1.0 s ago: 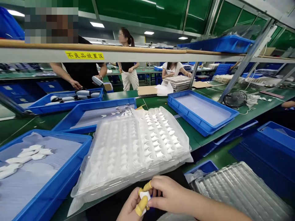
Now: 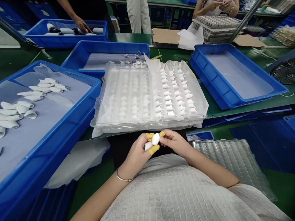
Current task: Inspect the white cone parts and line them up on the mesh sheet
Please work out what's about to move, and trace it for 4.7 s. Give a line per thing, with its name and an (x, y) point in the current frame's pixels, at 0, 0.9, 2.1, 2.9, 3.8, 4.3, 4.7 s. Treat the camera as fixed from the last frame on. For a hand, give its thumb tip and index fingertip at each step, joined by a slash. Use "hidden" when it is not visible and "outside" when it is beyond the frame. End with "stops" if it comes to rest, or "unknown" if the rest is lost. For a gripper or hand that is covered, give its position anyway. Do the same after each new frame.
left hand: (157, 145)/(155, 138) (158, 147)/(155, 142) (157, 146)/(154, 145) (157, 145)/(153, 145) (150, 137)/(150, 144) (158, 144)/(155, 144) (156, 145)/(155, 144)
right hand: (158, 139)/(159, 141) (162, 130)/(161, 137) (161, 129)/(161, 140) (155, 139)/(159, 142) (159, 143)/(158, 138) (156, 145)/(157, 139) (160, 133)/(161, 142)

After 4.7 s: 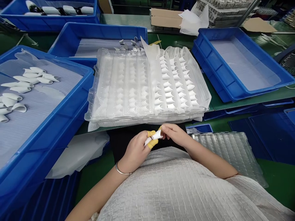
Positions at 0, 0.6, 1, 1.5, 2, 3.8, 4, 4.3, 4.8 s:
white plastic cone part: (157, 134) (156, 134) (156, 134) (156, 136) (156, 136) (153, 59) stops
white plastic cone part: (148, 141) (146, 141) (146, 140) (147, 141) (146, 142) hidden (139, 136) (152, 139) (158, 128)
right hand: (159, 126)/(160, 136) (158, 139)/(156, 130) (156, 135)/(157, 135) (157, 130)/(159, 138) (156, 141)/(155, 134) (164, 43)/(165, 50) (165, 81)/(170, 88) (152, 142)/(158, 139) (161, 126)/(162, 129)

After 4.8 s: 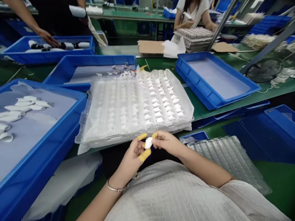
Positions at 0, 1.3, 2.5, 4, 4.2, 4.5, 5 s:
white plastic cone part: (148, 143) (147, 146) (145, 147) hidden hidden (134, 143) (142, 147)
left hand: (149, 148)/(147, 136) (148, 152)/(147, 145) (145, 152)/(143, 150) (133, 150)/(120, 139) (127, 159)/(111, 146) (136, 151)/(131, 138) (142, 154)/(141, 151)
right hand: (150, 141)/(152, 144) (149, 150)/(147, 144) (144, 145)/(150, 148) unknown

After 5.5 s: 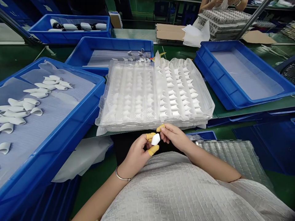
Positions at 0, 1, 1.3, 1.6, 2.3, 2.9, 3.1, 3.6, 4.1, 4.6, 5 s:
left hand: (156, 145)/(157, 138) (154, 143)/(152, 142) (153, 144)/(153, 141) (154, 144)/(151, 144) (155, 146)/(153, 137) (157, 144)/(156, 138) (157, 143)/(155, 138) (157, 144)/(154, 139) (156, 144)/(154, 138) (157, 145)/(154, 141) (156, 144)/(154, 141)
right hand: (160, 127)/(161, 135) (154, 133)/(156, 140) (159, 127)/(158, 135) (151, 143)/(156, 136) (157, 134)/(160, 139) (156, 131)/(158, 139) (158, 129)/(160, 137) (156, 140)/(156, 139) (157, 135)/(158, 135) (155, 131)/(158, 137) (160, 130)/(158, 131)

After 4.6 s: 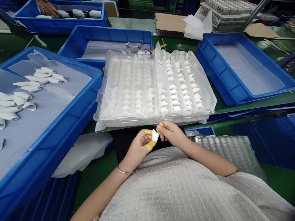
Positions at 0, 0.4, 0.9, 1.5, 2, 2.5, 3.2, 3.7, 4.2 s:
right hand: (156, 126)/(159, 132) (161, 125)/(159, 126) (156, 131)/(157, 133) (159, 124)/(162, 133) (154, 134)/(155, 134) (157, 129)/(158, 135) (155, 140)/(157, 134) (158, 141)/(158, 135) (155, 138)/(157, 134)

